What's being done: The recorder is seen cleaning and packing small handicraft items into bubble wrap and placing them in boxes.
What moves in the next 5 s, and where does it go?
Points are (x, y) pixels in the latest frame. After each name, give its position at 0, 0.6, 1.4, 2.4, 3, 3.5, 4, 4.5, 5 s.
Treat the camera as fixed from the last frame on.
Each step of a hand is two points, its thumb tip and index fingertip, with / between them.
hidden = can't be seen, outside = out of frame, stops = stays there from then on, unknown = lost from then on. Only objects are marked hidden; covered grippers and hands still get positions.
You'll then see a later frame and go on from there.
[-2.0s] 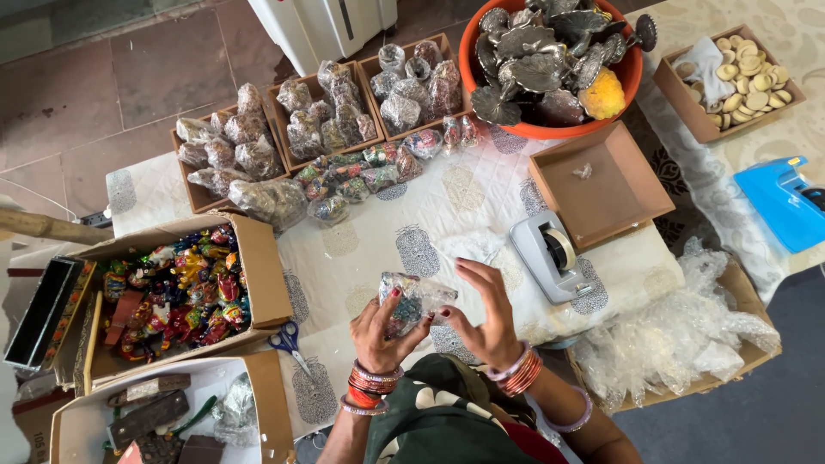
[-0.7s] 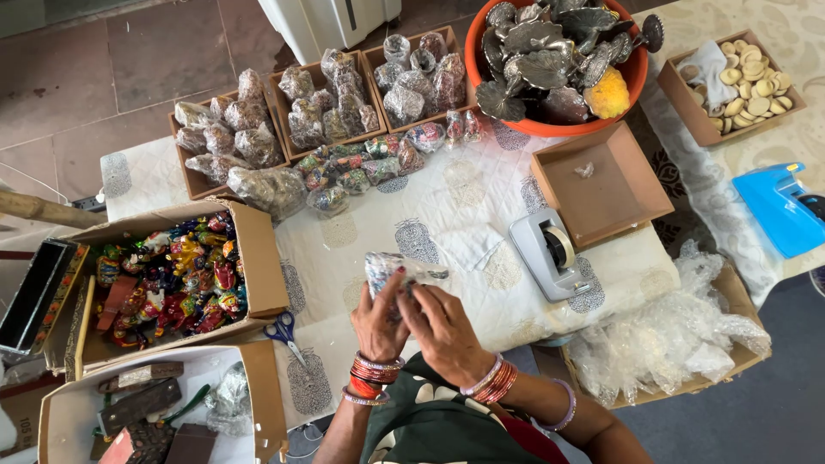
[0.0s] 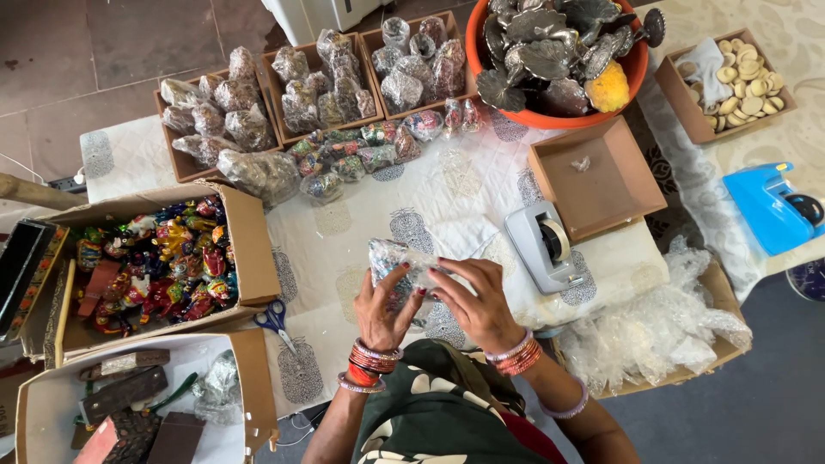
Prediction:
bubble-wrapped painted figurine: (401, 271) (400, 269) (399, 264) (398, 266) (408, 270) (415, 281) (397, 260) stops
left hand: (419, 291)/(400, 266) (420, 285)/(405, 260) (404, 275)/(400, 250) (406, 268)/(392, 245) (400, 262)/(395, 239) (398, 263)/(400, 242) (395, 258)/(375, 233) (388, 256)/(365, 238) (379, 256)/(361, 237)
right hand: (437, 295)/(433, 271) (431, 281)/(428, 274) (410, 308)/(407, 290) (463, 267)/(456, 262) (441, 290)/(436, 284) (434, 297)/(424, 277) (458, 292)/(456, 268) (447, 290)/(449, 281) (450, 301)/(450, 293)

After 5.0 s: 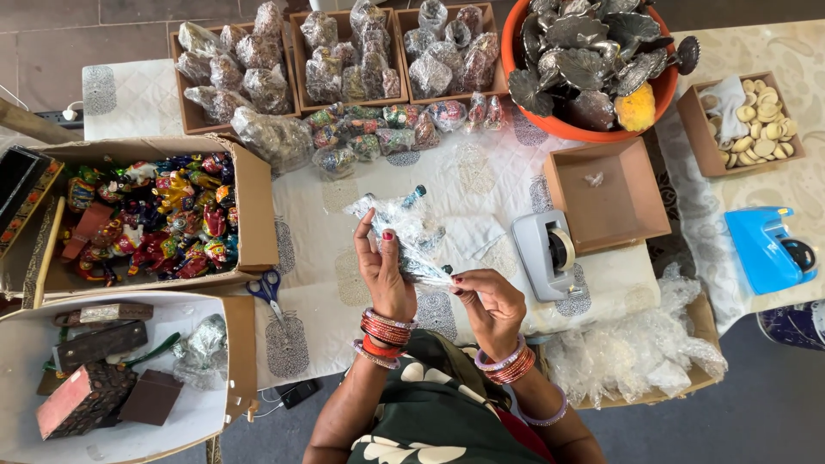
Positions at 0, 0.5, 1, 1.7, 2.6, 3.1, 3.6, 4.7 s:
bubble-wrapped painted figurine: (409, 237) (418, 243) (420, 249) (425, 244) (394, 240) (422, 268) (395, 258) (421, 249)
left hand: (392, 233)/(374, 212) (396, 237)/(390, 214) (400, 244)/(401, 223) (404, 239)/(424, 245) (369, 236)/(380, 225) (398, 255)/(407, 242) (382, 249)/(400, 247) (407, 241)/(427, 238)
right hand: (459, 287)/(461, 280) (452, 269)/(453, 261) (431, 285)/(438, 261) (430, 267)/(423, 259) (417, 278)/(419, 272) (436, 291)/(450, 243) (471, 274)/(496, 247) (581, 271)/(574, 267)

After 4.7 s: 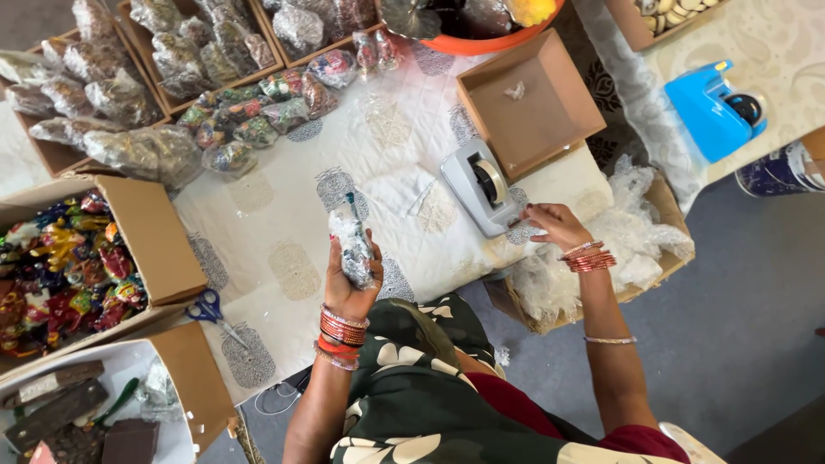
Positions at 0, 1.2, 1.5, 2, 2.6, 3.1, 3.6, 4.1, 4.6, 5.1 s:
bubble-wrapped painted figurine: (352, 244) (342, 278) (354, 278) (349, 263) (336, 265) (331, 261) (322, 264) (326, 263) (332, 264) (338, 261)
left hand: (333, 241)/(357, 230) (321, 272)/(362, 248) (332, 269)/(368, 246) (326, 255)/(352, 241) (311, 259)/(324, 244) (306, 253)/(319, 240) (305, 251)/(321, 240) (305, 250)/(324, 240) (310, 254)/(335, 243) (315, 254)/(328, 231)
right hand: (530, 212)/(524, 209) (527, 240)/(535, 239) (536, 255)/(536, 252) (438, 298)/(431, 299) (368, 312)/(359, 313) (354, 305)/(341, 301) (344, 302)/(335, 293) (343, 300)/(337, 279) (339, 296)/(353, 262) (342, 290)/(364, 248)

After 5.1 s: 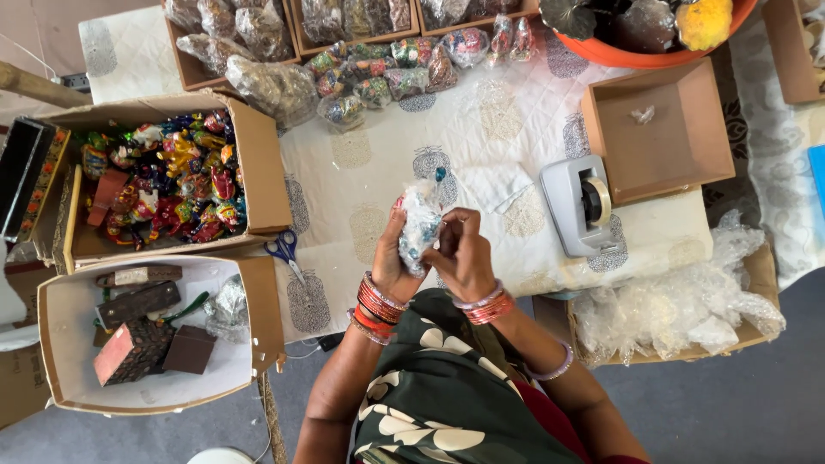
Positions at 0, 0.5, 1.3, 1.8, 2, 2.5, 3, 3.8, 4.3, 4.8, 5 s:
bubble-wrapped painted figurine: (420, 224) (413, 218) (401, 210) (413, 218) (410, 217) (430, 224) (433, 228) (458, 242) (433, 220) (438, 207) (436, 207)
left hand: (401, 211)/(416, 193) (401, 213)/(391, 188) (411, 215)/(396, 193) (426, 219)/(415, 196) (421, 221)/(410, 199) (433, 227)/(426, 202) (440, 243)/(387, 197) (461, 258)/(430, 214) (442, 235)/(411, 201) (452, 223)/(425, 192) (449, 224)/(424, 193)
right hand: (417, 253)/(449, 219) (475, 232)/(480, 215) (624, 237)/(623, 229) (624, 239)/(615, 236) (619, 252)/(616, 248) (609, 264)/(604, 265) (603, 263)/(598, 265) (605, 260)/(601, 260) (571, 279)/(569, 276) (525, 292)/(476, 284) (517, 270)/(474, 245)

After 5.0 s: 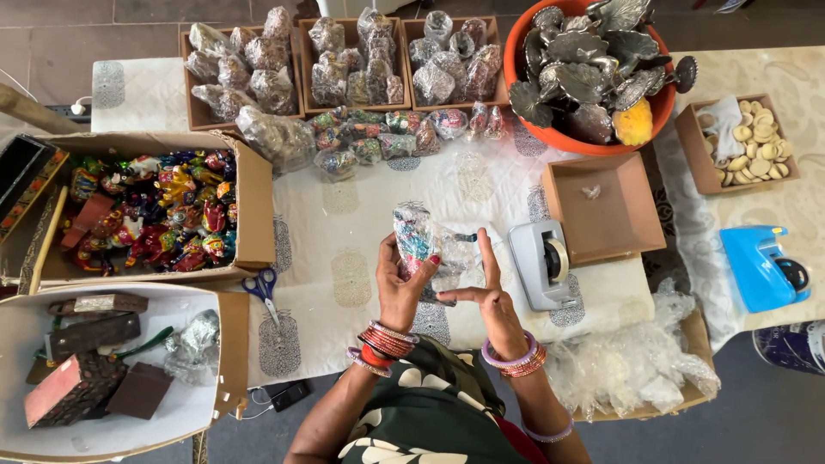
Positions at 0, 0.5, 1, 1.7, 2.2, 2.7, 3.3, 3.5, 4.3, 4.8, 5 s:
bubble-wrapped painted figurine: (421, 245) (435, 254) (438, 260) (439, 261) (438, 260) (430, 260) (435, 272) (435, 273) (433, 280) stops
left hand: (433, 260)/(411, 233) (445, 270)/(420, 235) (449, 278)/(425, 240) (454, 279)/(428, 239) (452, 282)/(428, 239) (448, 285)/(414, 227) (446, 300)/(439, 239) (449, 299)/(440, 248) (450, 299)/(438, 258) stops
right hand: (497, 297)/(457, 278) (512, 273)/(469, 247) (462, 277)/(453, 270) (462, 268)/(452, 260) (456, 271)/(450, 261) (450, 274)/(447, 261) (448, 289)/(443, 277) (449, 289)/(444, 277) (446, 280)/(447, 268) (446, 277)/(462, 254) (446, 283)/(466, 260)

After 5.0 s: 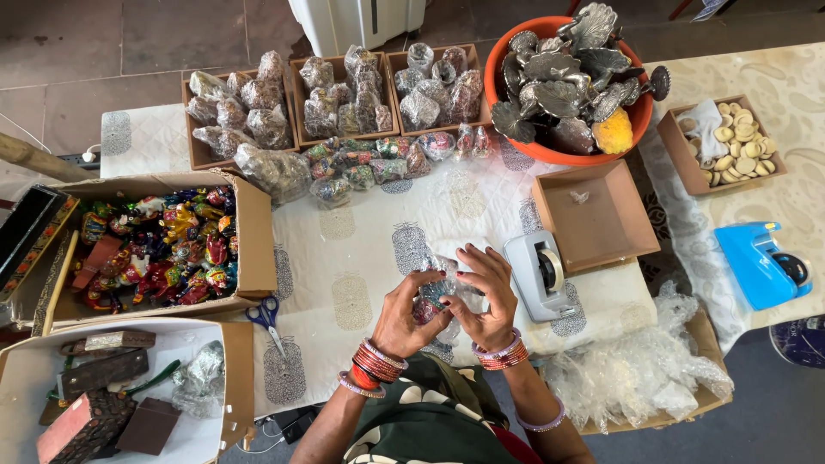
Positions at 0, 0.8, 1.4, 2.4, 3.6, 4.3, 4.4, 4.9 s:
bubble-wrapped painted figurine: (436, 295) (436, 296) (437, 295) (437, 295) (437, 286) (412, 274) (411, 272) (394, 259)
left hand: (446, 314)/(437, 274) (451, 315)/(442, 276) (449, 315)/(441, 277) (450, 318)/(442, 281) (444, 304)/(406, 254) (409, 269)/(390, 246) (408, 267)/(386, 246) (400, 258)/(369, 239)
right hand: (442, 296)/(459, 274) (448, 286)/(454, 270) (454, 283)/(456, 281) (452, 286)/(455, 281) (469, 270)/(475, 241) (448, 323)/(450, 279) (453, 321)/(456, 280) (452, 297)/(458, 271)

